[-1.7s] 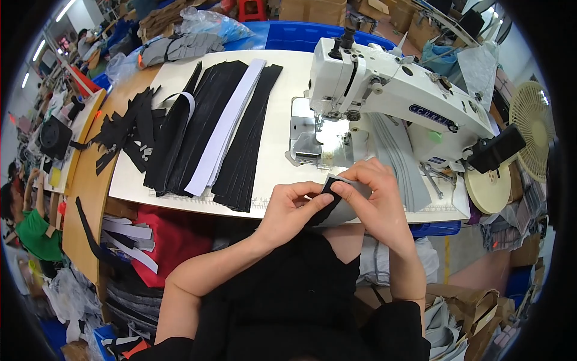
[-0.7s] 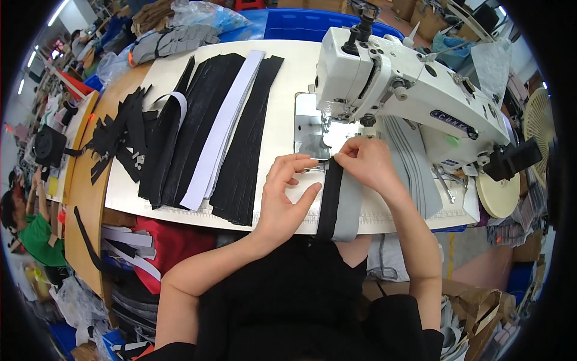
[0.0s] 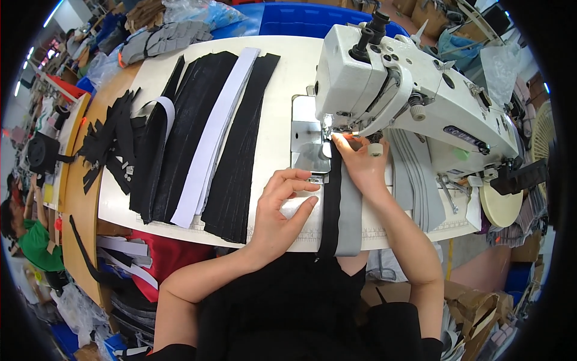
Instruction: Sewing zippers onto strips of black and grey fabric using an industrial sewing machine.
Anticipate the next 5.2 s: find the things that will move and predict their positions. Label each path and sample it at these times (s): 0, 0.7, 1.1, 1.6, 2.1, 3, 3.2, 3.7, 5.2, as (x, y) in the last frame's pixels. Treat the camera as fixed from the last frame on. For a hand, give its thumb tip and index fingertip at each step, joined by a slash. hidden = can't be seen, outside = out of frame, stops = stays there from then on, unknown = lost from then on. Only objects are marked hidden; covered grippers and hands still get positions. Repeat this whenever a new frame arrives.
black zipper with metal sliders: (331, 204) (331, 207) (327, 220) stops
black fabric strip: (243, 144) (243, 144) (243, 144) (243, 144) (243, 144) (258, 157) (274, 178) (280, 212) (326, 249)
black fabric strip: hidden hidden hidden hidden hidden (270, 171) (276, 131) stops
left hand: (313, 202)/(316, 189) (239, 158)/(227, 138) (242, 158)/(226, 142) (242, 149)/(224, 134) (245, 151)/(228, 136) (254, 168)/(251, 159) (282, 185)/(277, 180) (271, 147)/(272, 159) (327, 193)/(330, 188)
right hand: (336, 142)/(348, 142) (347, 144)/(370, 130) (354, 188)/(372, 156) (343, 214)/(361, 180) (274, 222)/(280, 203) (260, 231)/(284, 188) (269, 218)/(293, 174) (304, 296)/(310, 244) (322, 213)/(325, 212)

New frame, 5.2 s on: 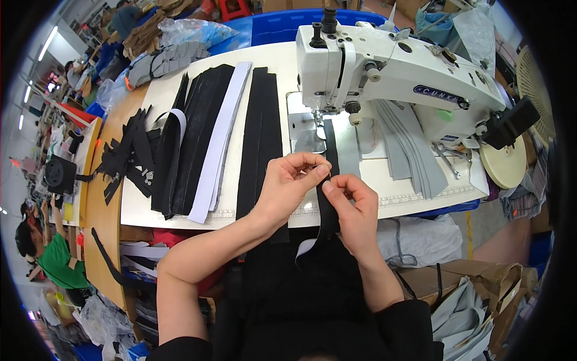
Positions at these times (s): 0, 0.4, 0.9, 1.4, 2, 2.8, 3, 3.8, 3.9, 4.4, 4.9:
black zipper with metal sliders: (332, 155) (332, 155) (332, 155) (332, 155) (332, 155) (335, 182) stops
grey fabric strip: (348, 158) (348, 158) (348, 158) (348, 158) (348, 158) (356, 218) (356, 219) (354, 221) (354, 223) (352, 223) (352, 183)
black fabric strip: (328, 215) (321, 203) (324, 198) (325, 195) (321, 193) (319, 194) (318, 194) (315, 192) (316, 192) (316, 191) (317, 186)
left hand: (325, 169)/(327, 164) (307, 148)/(307, 139) (311, 161)/(316, 145) (312, 170)/(318, 150) (309, 157)/(314, 141) (310, 136)/(305, 132) (310, 132)/(305, 128) (309, 133)/(306, 128) (310, 143)/(309, 139) (312, 148)/(312, 144) (312, 168)/(303, 155)
right hand: (322, 186)/(326, 187) (317, 167)/(323, 162) (323, 155)/(333, 150) (330, 158)/(340, 157) (327, 152)/(333, 149) (328, 160)/(323, 147) (327, 160)/(323, 146) (326, 157)/(323, 145) (327, 158)/(325, 146) (327, 154)/(332, 149) (341, 192)/(348, 188)

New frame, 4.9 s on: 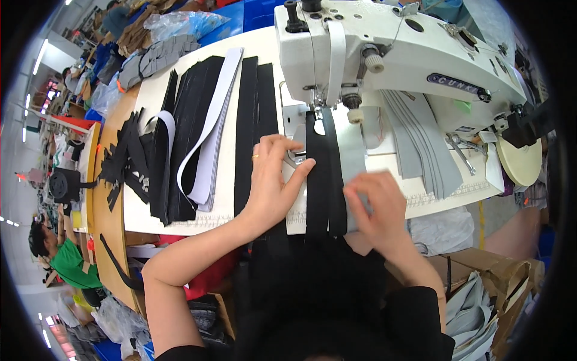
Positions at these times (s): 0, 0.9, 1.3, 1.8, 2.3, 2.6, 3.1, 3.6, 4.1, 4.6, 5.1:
black zipper with metal sliders: (336, 185) (345, 195) (338, 196) (338, 192) (341, 200) (340, 210) (340, 218) (337, 222) (334, 218) (331, 216) (332, 207)
grey fabric strip: (353, 170) (353, 170) (353, 170) (353, 170) (364, 186) (364, 194) (363, 201) (360, 205) (356, 209) (351, 212) (352, 205)
black fabric strip: (317, 185) (293, 206) (314, 202) (312, 197) (312, 197) (312, 197) (312, 197) (312, 197) (312, 197) (317, 181) (318, 180)
left hand: (311, 166)/(301, 151) (298, 190)/(303, 192) (299, 216)/(304, 211) (323, 251)/(323, 243) (340, 251)/(340, 252) (332, 256)/(343, 263) (344, 282)/(343, 284) (341, 266)/(340, 273) (306, 204)/(306, 207) (305, 153)/(311, 147) (308, 157)/(314, 144)
right hand: (343, 193)/(351, 189) (348, 252)/(346, 256) (335, 249)/(338, 255) (339, 246)/(338, 247) (348, 253)/(348, 250) (344, 281)/(357, 267) (340, 307)/(347, 297) (346, 307)/(339, 304) (340, 308)/(333, 304) (333, 306)/(328, 302) (330, 303)/(325, 299)

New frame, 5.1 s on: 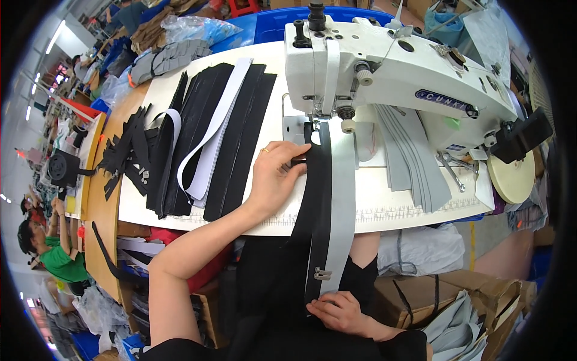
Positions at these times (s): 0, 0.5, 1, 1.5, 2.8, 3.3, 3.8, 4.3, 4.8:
black zipper with metal sliders: (323, 217) (320, 208) (320, 209) (321, 207) (324, 165) (324, 153) (325, 148) (326, 152) (325, 147)
grey fabric strip: (343, 217) (344, 211) (345, 211) (342, 211) (341, 164) (342, 155) (343, 154) (347, 157) (343, 153)
black fabric strip: (311, 190) (312, 188) (315, 189) (310, 191) (311, 178) (317, 170) (307, 171) (308, 172) (316, 169)
right hand: (315, 311)/(310, 306) (314, 310)/(305, 303) (315, 311)/(305, 304) (316, 308)/(308, 301) (324, 241)/(321, 231) (327, 227)/(326, 216) (325, 216)/(327, 206) (321, 212)/(328, 205) (325, 218)/(327, 208)

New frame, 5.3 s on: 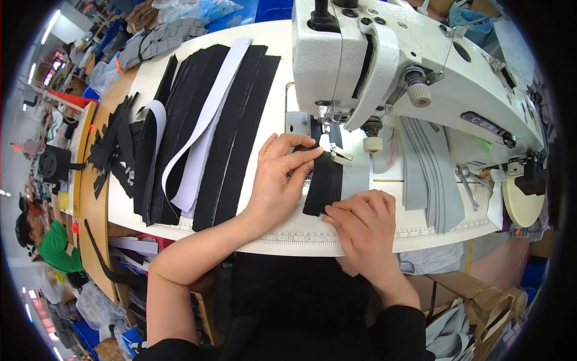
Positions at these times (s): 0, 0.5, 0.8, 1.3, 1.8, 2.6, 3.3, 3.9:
black zipper with metal sliders: (336, 153) (335, 160) (335, 157) (334, 142) hidden hidden (315, 37) (315, 37)
grey fabric strip: (357, 164) (357, 161) (357, 159) (351, 144) hidden hidden hidden (310, 27)
black fabric strip: (321, 171) (324, 167) (325, 162) (316, 132) hidden hidden (306, 49) (306, 49)
grey fabric strip: hidden hidden hidden hidden hidden (421, 162) (363, 219) (349, 243)
left hand: (309, 166)/(319, 156) (309, 168)/(321, 155) (312, 168)/(321, 156) (313, 166)/(318, 158) (311, 165)/(318, 161) (358, 213)/(368, 204) (363, 201)/(371, 189) (346, 219)/(349, 214)
right hand: (329, 222)/(333, 212) (332, 210)/(335, 194) (344, 208)/(338, 193) (347, 193)/(344, 193) (414, 176)/(415, 160) (421, 179)/(426, 185) (400, 165)/(394, 183) (360, 198)/(364, 196)

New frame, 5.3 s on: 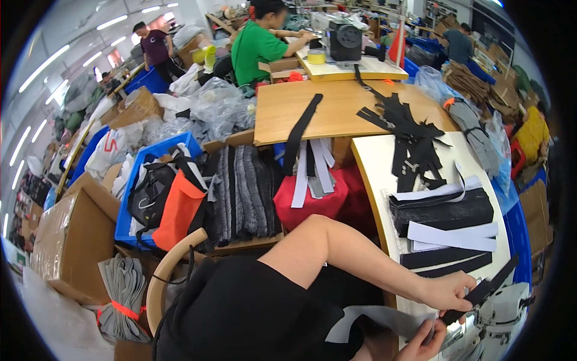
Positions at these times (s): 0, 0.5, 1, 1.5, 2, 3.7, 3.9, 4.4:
grey fabric strip: (392, 318) (361, 348) outside hidden hidden hidden hidden hidden
black zipper with metal sliders: (464, 304) (416, 332) (412, 358) hidden hidden hidden hidden hidden
left hand: (468, 304)/(466, 299) (431, 331)/(430, 324) (413, 357)/(420, 353) outside/(457, 355) (456, 359)/(457, 350) outside/(437, 359) outside outside
right hand: (426, 321)/(427, 321) (379, 358)/(379, 359) outside/(424, 358) outside (410, 346)/(425, 348) outside outside outside

